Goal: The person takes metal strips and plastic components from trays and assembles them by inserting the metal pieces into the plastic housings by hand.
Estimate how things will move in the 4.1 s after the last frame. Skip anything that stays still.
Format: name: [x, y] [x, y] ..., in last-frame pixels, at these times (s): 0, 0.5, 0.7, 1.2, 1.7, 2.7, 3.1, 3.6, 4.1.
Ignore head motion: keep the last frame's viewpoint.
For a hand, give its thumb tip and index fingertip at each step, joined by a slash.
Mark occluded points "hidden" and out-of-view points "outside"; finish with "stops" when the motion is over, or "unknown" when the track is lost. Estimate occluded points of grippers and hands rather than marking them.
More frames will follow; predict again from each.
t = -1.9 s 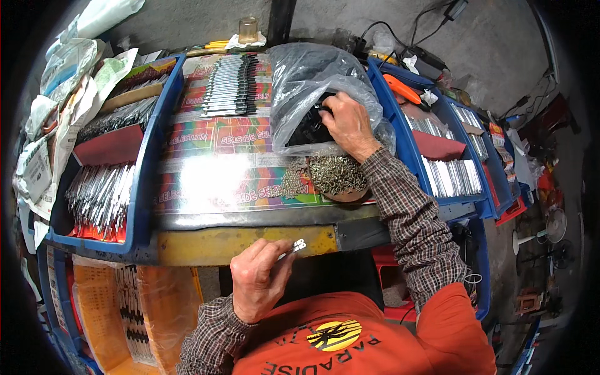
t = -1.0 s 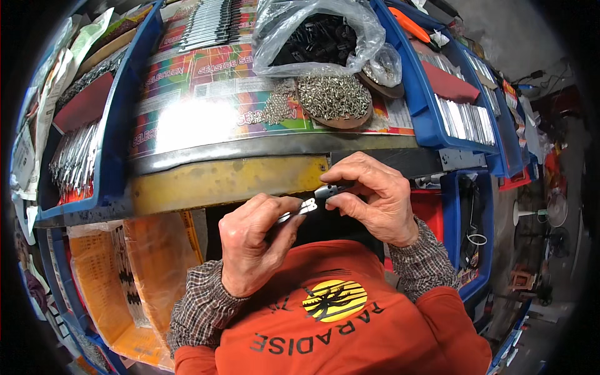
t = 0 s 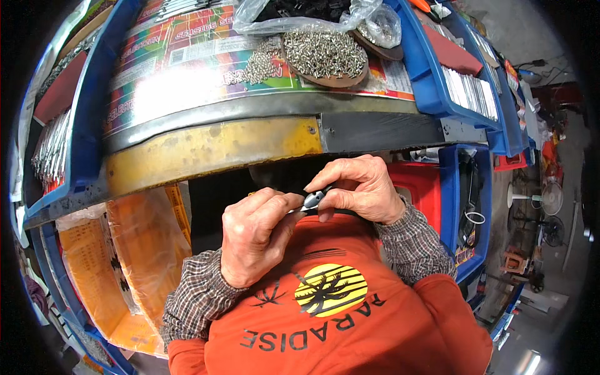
silver metal strips: [292, 209] [300, 219] [301, 223] [300, 224] [300, 223] [301, 220] [301, 200] [266, 173] [267, 177]
black plastic housing: [317, 198] [315, 209] [315, 216] [315, 218] [314, 218] [313, 215] [316, 194] [283, 167] [282, 170]
left hand: [293, 214]/[296, 201] [298, 222]/[299, 212] [299, 226]/[300, 218] [301, 229]/[300, 219] [299, 227]/[299, 217] [300, 224]/[300, 213] [296, 205]/[299, 192] [268, 179]/[266, 168] [264, 187]/[261, 171]
right hand: [319, 198]/[309, 187] [316, 217]/[309, 203] [311, 222]/[308, 209] [313, 222]/[309, 211] [312, 222]/[309, 212] [312, 218]/[308, 208] [320, 199]/[318, 174] [342, 99]/[348, 79] [341, 99]/[344, 80]

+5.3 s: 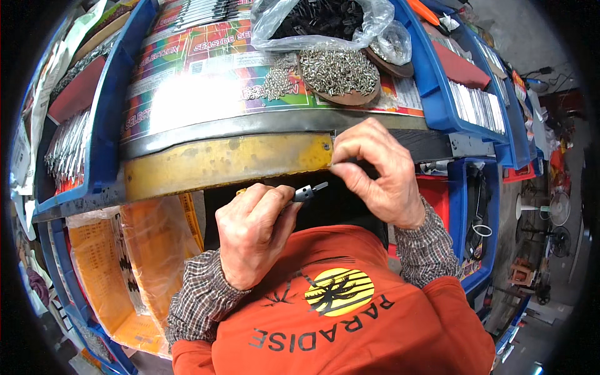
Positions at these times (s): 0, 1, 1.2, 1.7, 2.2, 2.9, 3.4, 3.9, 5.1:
black plastic housing: [307, 192] [313, 205] [311, 204] [306, 205] [305, 187] [301, 186] [302, 189] [304, 197] [295, 188]
small silver rivet: [329, 167] [315, 200] hidden hidden hidden hidden hidden hidden hidden
small silver rivet: hidden hidden hidden hidden hidden hidden [338, 132] [310, 196] hidden
left hand: [291, 207]/[288, 195] [303, 214]/[301, 205] [302, 213]/[300, 203] [298, 213]/[298, 203] [288, 201]/[289, 187] [285, 200]/[284, 186] [288, 203]/[284, 194] [293, 208]/[289, 199] [286, 199]/[285, 187]
right hand: [334, 168]/[344, 159] [320, 200]/[327, 191] [320, 199]/[323, 191] [319, 218]/[317, 199] [354, 118]/[357, 95] [354, 112]/[355, 99] [346, 132]/[352, 123] [316, 198]/[319, 187] [315, 207]/[305, 187]

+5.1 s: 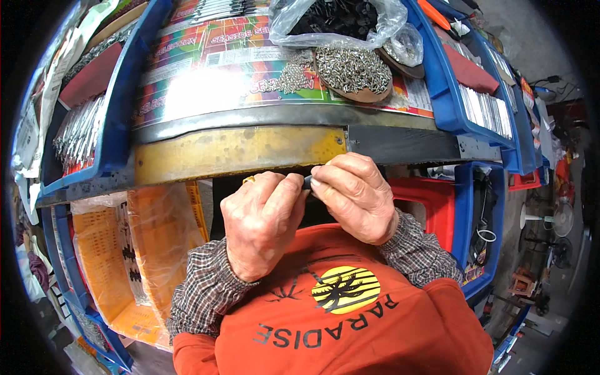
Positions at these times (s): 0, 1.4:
black plastic housing: [307, 182] [227, 24]
left hand: [298, 193]/[298, 180] [219, 29]/[224, 20]
right hand: [326, 202]/[318, 181] [336, 158]/[340, 138]

